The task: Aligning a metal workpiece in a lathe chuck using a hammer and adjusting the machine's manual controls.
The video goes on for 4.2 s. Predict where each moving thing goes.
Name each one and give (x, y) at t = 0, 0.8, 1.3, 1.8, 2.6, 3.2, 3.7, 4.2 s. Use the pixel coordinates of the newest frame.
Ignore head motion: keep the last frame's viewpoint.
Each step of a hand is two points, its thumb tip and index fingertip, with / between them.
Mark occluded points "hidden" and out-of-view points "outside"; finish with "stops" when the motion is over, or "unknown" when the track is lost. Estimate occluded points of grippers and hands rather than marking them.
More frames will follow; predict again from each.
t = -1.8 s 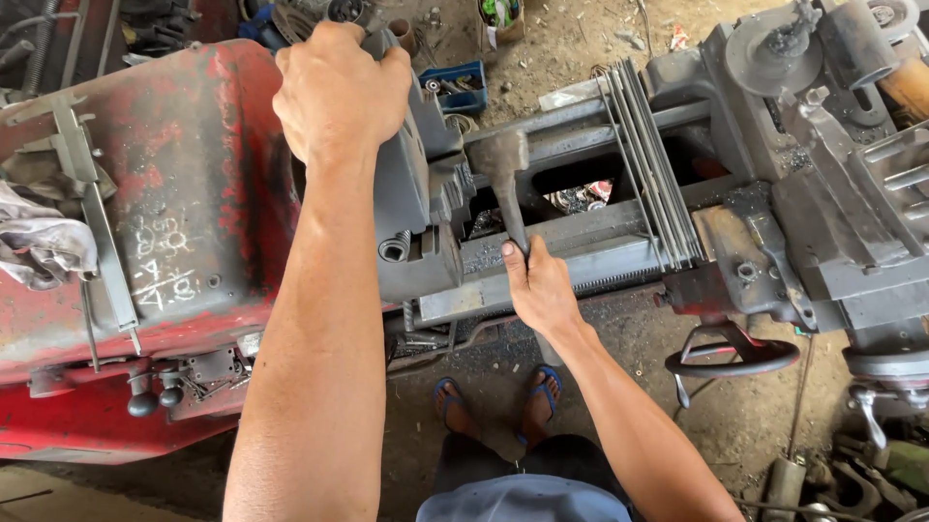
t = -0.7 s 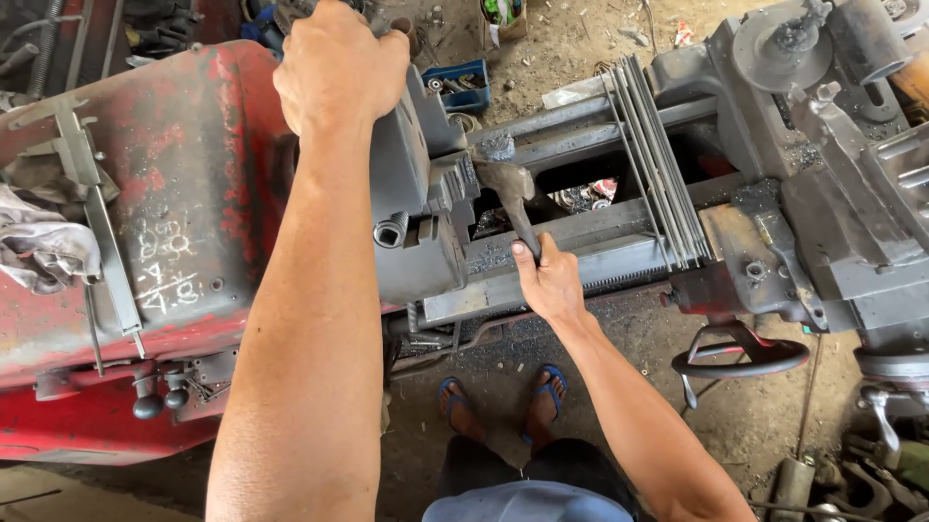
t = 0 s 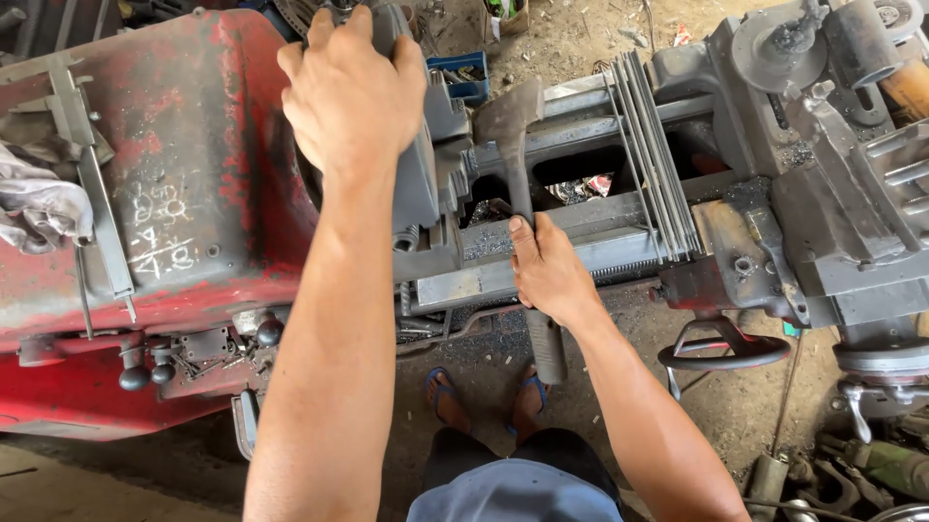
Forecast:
left hand: (403, 45)/(367, 31) (414, 110)/(360, 65) (420, 144)/(367, 103) (446, 207)/(390, 174) (442, 219)/(384, 190) (392, 53)/(371, 49) (392, 22)/(381, 22) (391, 24)/(362, 41)
right hand: (513, 221)/(517, 245) (506, 227)/(515, 255) (503, 232)/(511, 258) (509, 226)/(529, 229) (514, 224)/(520, 250) (513, 233)/(520, 248) (513, 232)/(524, 252) (506, 227)/(510, 247)

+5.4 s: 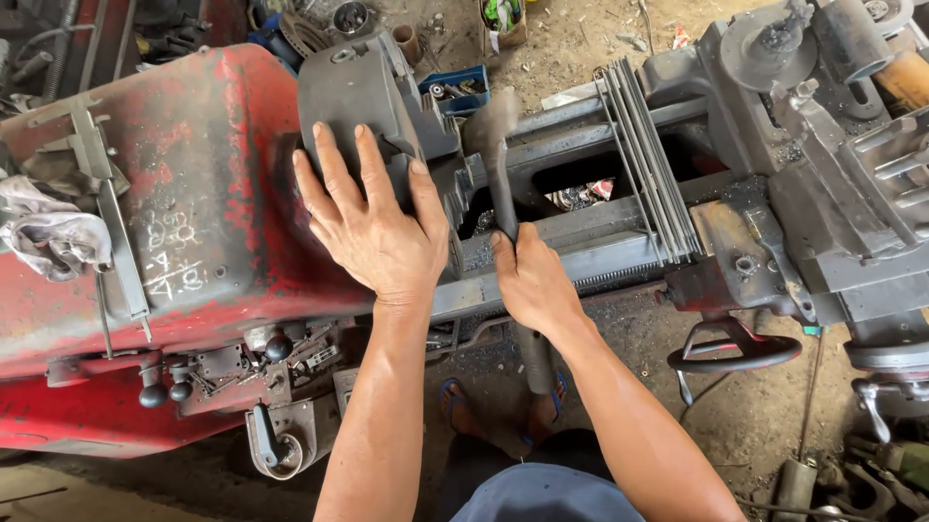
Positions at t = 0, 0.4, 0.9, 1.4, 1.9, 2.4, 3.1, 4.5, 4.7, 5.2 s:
long-handled metal hammer: (502, 199) (508, 196) (505, 201) (507, 204) (514, 203) (521, 199) (528, 187) (506, 196) (520, 191) (515, 191)
left hand: (411, 160)/(359, 126) (421, 185)/(371, 153) (434, 217)/(382, 193) (404, 131)/(341, 98) (394, 85)/(337, 58) (393, 79)/(339, 60) (394, 76)/(340, 56) (393, 77)/(337, 51) (394, 83)/(340, 57) (405, 152)/(348, 119)
right hand: (495, 229)/(508, 258) (498, 227)/(508, 254) (504, 235)/(505, 256) (503, 238)/(514, 259) (508, 232)/(517, 254) (507, 230)/(517, 252) (513, 222)/(517, 249) (497, 225)/(506, 250) stops

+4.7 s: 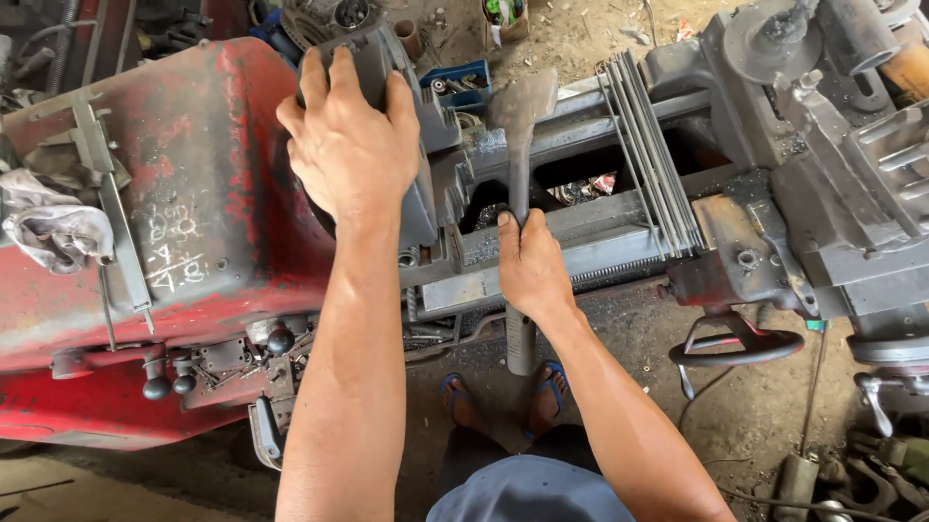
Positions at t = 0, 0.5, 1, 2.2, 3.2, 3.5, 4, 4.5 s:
left hand: (390, 75)/(336, 49) (401, 143)/(343, 110) (422, 190)/(359, 160) (409, 150)/(353, 117) (399, 115)/(340, 81) (424, 193)/(366, 164) (422, 218)/(379, 200) (387, 91)/(331, 66)
right hand: (501, 214)/(510, 242) (499, 221)/(510, 246) (503, 230)/(514, 252) (508, 230)/(521, 251) (509, 221)/(520, 250) (515, 215)/(519, 242) (518, 226)/(517, 248) (499, 218)/(511, 244)

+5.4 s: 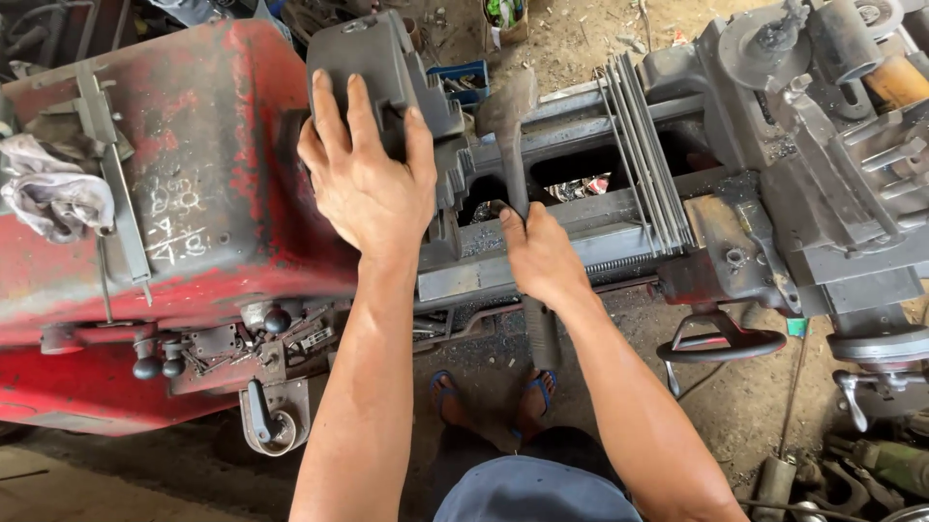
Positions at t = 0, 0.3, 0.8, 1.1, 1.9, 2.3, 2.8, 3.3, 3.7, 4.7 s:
left hand: (408, 111)/(355, 79) (416, 136)/(363, 106) (424, 163)/(367, 133) (424, 163)/(369, 134) (426, 163)/(371, 133) (426, 164)/(370, 135) (432, 175)/(371, 143) (450, 209)/(385, 182) (457, 220)/(391, 197) (470, 249)/(410, 238)

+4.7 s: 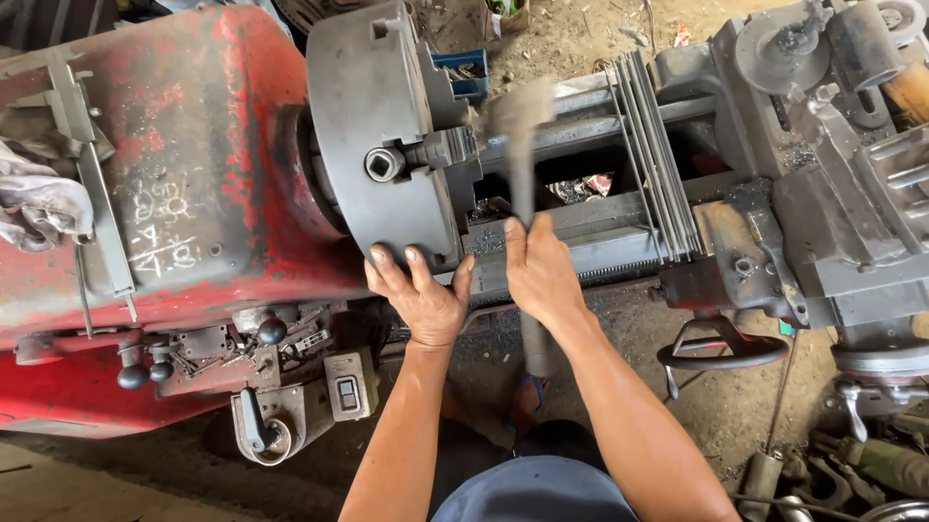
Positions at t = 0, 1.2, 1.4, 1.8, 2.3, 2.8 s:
long-handled metal hammer: (523, 188) (517, 202) (516, 208) (525, 204) (523, 191) (526, 189)
round grey lathe chuck: (383, 138) (389, 141) (387, 151) (389, 148) (391, 147) (389, 155)
left hand: (470, 258)/(409, 249) (423, 97)/(367, 39) (415, 62)/(373, 37) (401, 44)/(379, 42) (406, 32)/(383, 19) (402, 51)/(373, 54)

